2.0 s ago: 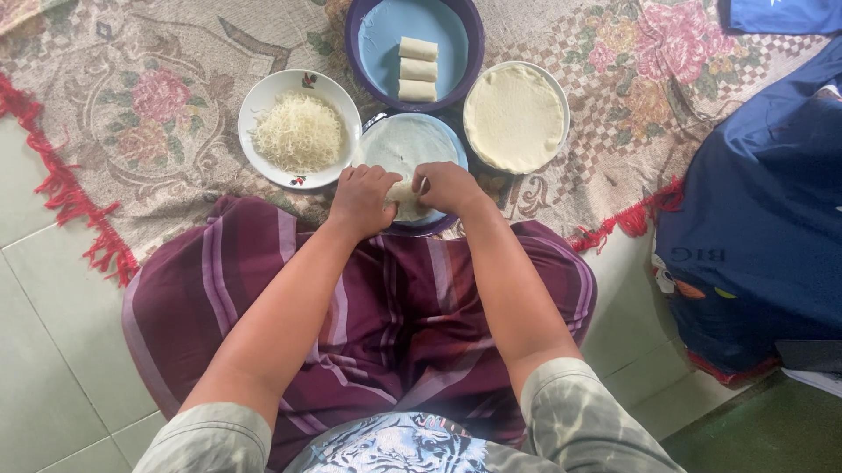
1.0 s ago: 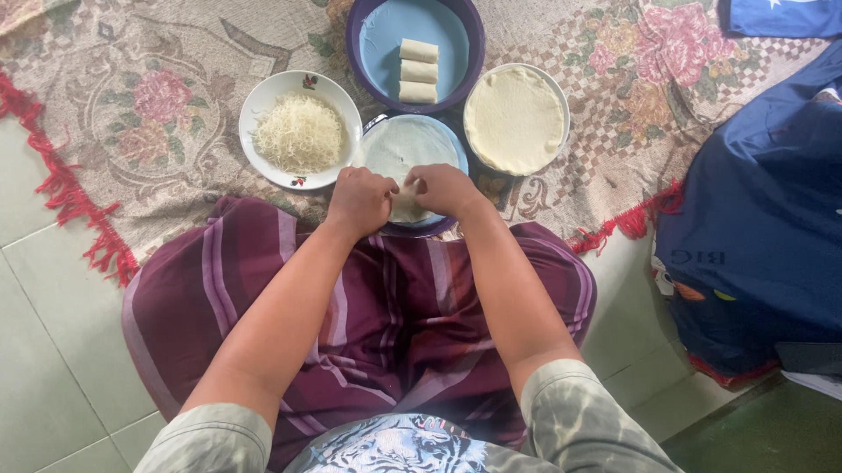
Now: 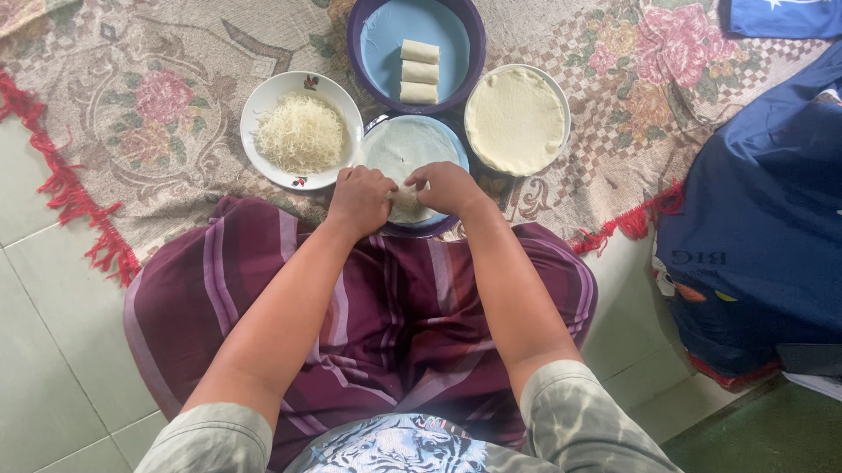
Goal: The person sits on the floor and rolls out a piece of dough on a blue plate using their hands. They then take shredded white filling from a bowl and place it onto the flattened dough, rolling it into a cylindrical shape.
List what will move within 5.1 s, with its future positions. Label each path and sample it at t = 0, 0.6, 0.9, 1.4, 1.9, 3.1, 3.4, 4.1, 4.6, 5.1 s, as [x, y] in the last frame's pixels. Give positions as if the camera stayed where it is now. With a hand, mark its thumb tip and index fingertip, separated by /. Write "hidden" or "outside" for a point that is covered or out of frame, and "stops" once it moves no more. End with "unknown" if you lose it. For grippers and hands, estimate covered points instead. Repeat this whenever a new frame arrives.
pinch of white shreds: hidden hidden hidden hidden [248, 171] [274, 128] [277, 133] [278, 129] [332, 139] [405, 187]
left hand: [389, 202]/[391, 190] [391, 203]/[391, 193] [387, 219]/[391, 197] [383, 227]/[389, 204] [257, 182]/[256, 169] [275, 149]/[273, 125] [269, 144]/[271, 131] [277, 140]/[279, 121] [340, 173]/[343, 129] [409, 192]/[411, 183]
right hand: [423, 193]/[410, 187] [416, 197]/[411, 194] [420, 195]/[415, 189] [418, 206]/[415, 195] [362, 191]/[354, 176] [278, 129]/[278, 120] [282, 135]/[285, 126] [282, 134]/[282, 122] [335, 147]/[336, 132] [412, 191]/[406, 178]

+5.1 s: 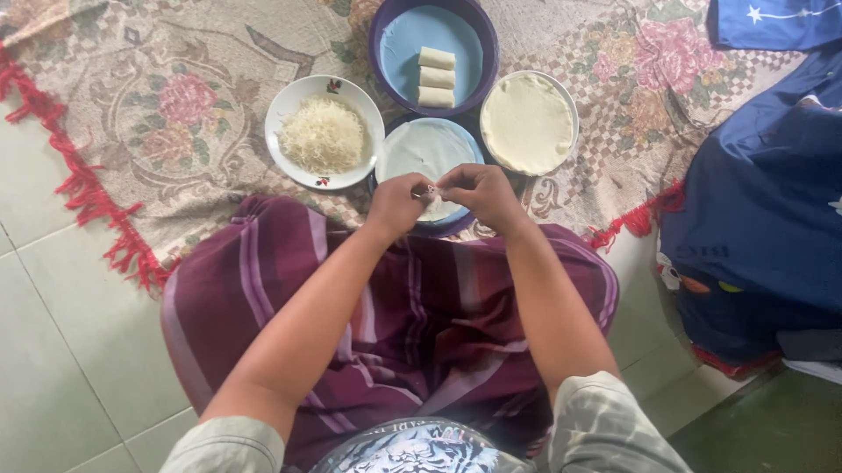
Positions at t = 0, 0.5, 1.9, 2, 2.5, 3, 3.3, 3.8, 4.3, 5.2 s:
left hand: [434, 197]/[435, 188] [411, 188]/[413, 183] [416, 201]/[413, 192] [417, 199]/[416, 191] [415, 200]/[419, 186] [414, 202]/[416, 181] [426, 210]/[418, 177] [417, 206]/[414, 191] [426, 207]/[424, 185] [426, 207]/[425, 183]

